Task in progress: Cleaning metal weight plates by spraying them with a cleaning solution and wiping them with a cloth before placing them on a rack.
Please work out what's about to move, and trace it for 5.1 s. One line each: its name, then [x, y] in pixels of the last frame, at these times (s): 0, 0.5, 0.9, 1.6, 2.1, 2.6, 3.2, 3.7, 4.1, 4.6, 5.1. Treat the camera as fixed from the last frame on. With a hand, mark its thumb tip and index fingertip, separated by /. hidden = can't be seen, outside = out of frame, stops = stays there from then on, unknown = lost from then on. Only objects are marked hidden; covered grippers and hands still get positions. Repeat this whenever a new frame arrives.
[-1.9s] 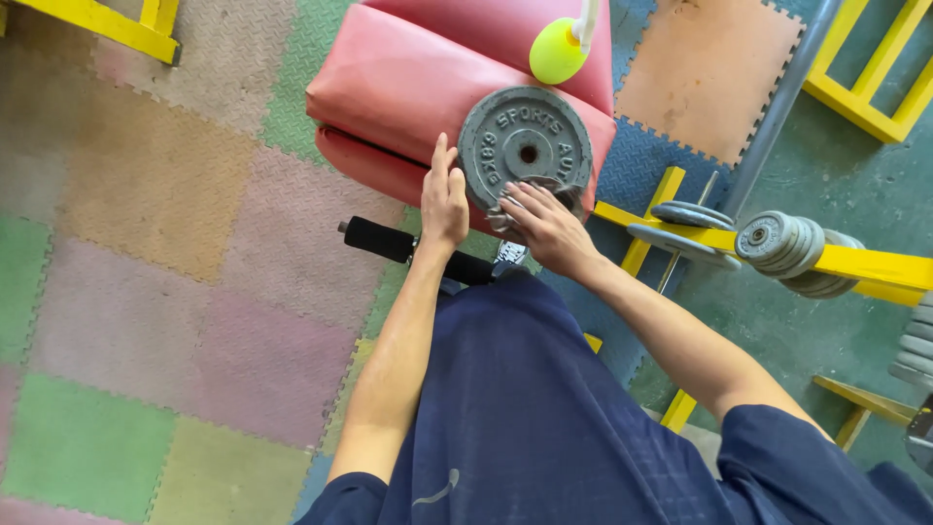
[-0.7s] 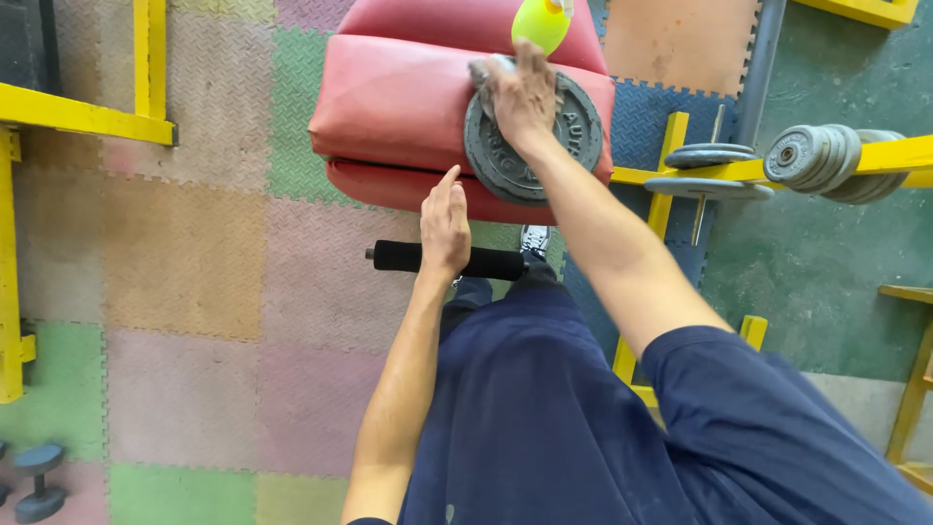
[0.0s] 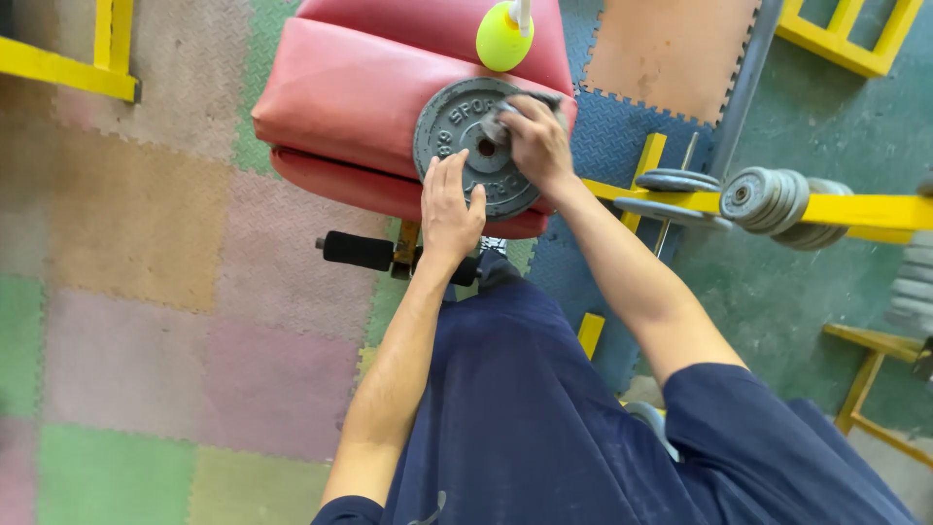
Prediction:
grey metal weight plate: [484, 147] [484, 147] [484, 147] [502, 163] [509, 174] [627, 176] [524, 174] [485, 173] [494, 174] stops
grey cleaning cloth: [519, 115] [531, 180] [437, 114] [556, 215] [563, 211] [602, 200] [532, 150] [506, 149] [540, 137] [559, 140] [538, 132]
yellow spray bottle: [504, 35] [504, 35] [504, 35] [504, 35] [504, 35] [504, 35] [504, 35] [504, 35] [504, 35] [504, 39] [445, 189]
left hand: [477, 187]/[460, 151] [488, 192]/[465, 159] [489, 193]/[462, 158] [528, 236]/[511, 162] [506, 224]/[517, 158] [606, 225]/[599, 132] [483, 186]/[466, 141] [450, 207]/[399, 170] [511, 92]/[473, 6] [506, 25]/outside [433, 131]/[428, 92]
right hand: [513, 128]/[504, 120] [534, 193]/[529, 183] [437, 128]/[421, 118] [561, 213]/[561, 203] [577, 192]/[567, 188] [616, 171]/[597, 162] [535, 168]/[534, 142] [509, 170]/[505, 144] [544, 148]/[540, 129] [563, 146]/[561, 128] [543, 137]/[540, 123]

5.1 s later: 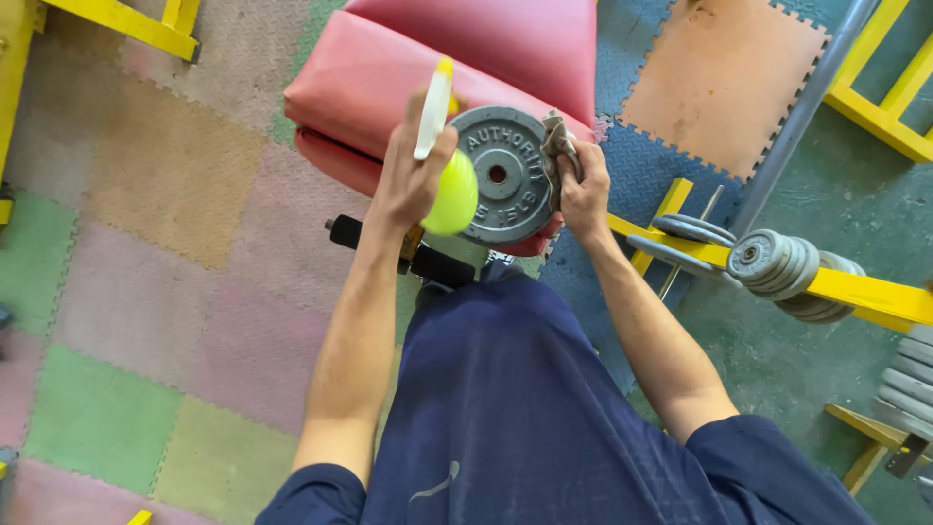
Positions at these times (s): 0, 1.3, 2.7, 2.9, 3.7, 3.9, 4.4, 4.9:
grey cleaning cloth: [558, 150] [569, 147] [485, 163] [497, 215] [495, 174] [514, 132] [579, 153] [554, 166]
yellow spray bottle: [446, 178] [519, 130] [513, 68] stops
left hand: [450, 126]/[453, 89] [541, 84]/[539, 40] [433, 153]/[434, 136] [425, 157]/[434, 138] [441, 159]/[433, 129] [452, 159]/[440, 131] [479, 178]/[453, 140] [459, 163]/[442, 142]
right hand: [562, 156]/[562, 142] [577, 156]/[578, 139] [466, 199]/[454, 176] [491, 248]/[467, 229] [495, 196]/[473, 190] [525, 151]/[510, 137] [563, 166]/[568, 151] [543, 199]/[545, 168]

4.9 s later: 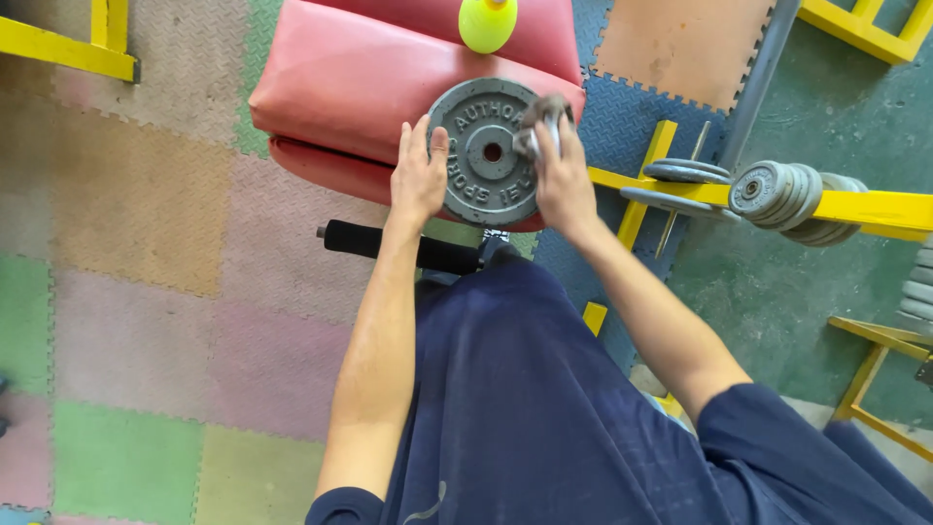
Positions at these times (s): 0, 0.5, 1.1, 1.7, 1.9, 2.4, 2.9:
grey metal weight plate: [491, 152] [491, 152] [491, 152] [491, 152] [491, 152] [491, 152] [463, 157]
grey cleaning cloth: [541, 125] [470, 143] [484, 102] [512, 180] [455, 195] [351, 64] [325, 65]
left hand: [443, 136]/[422, 118] [420, 128]/[423, 119] [436, 131]/[426, 120] [440, 132]/[419, 116] [375, 139]/[389, 120] [403, 156]/[399, 147] [430, 176]/[417, 185]
right hand: [536, 161]/[533, 128] [455, 174]/[436, 153] [497, 115]/[479, 92] [529, 197]/[522, 179] [474, 216]/[449, 201] [403, 74]/[358, 68] [482, 98]/[493, 83]

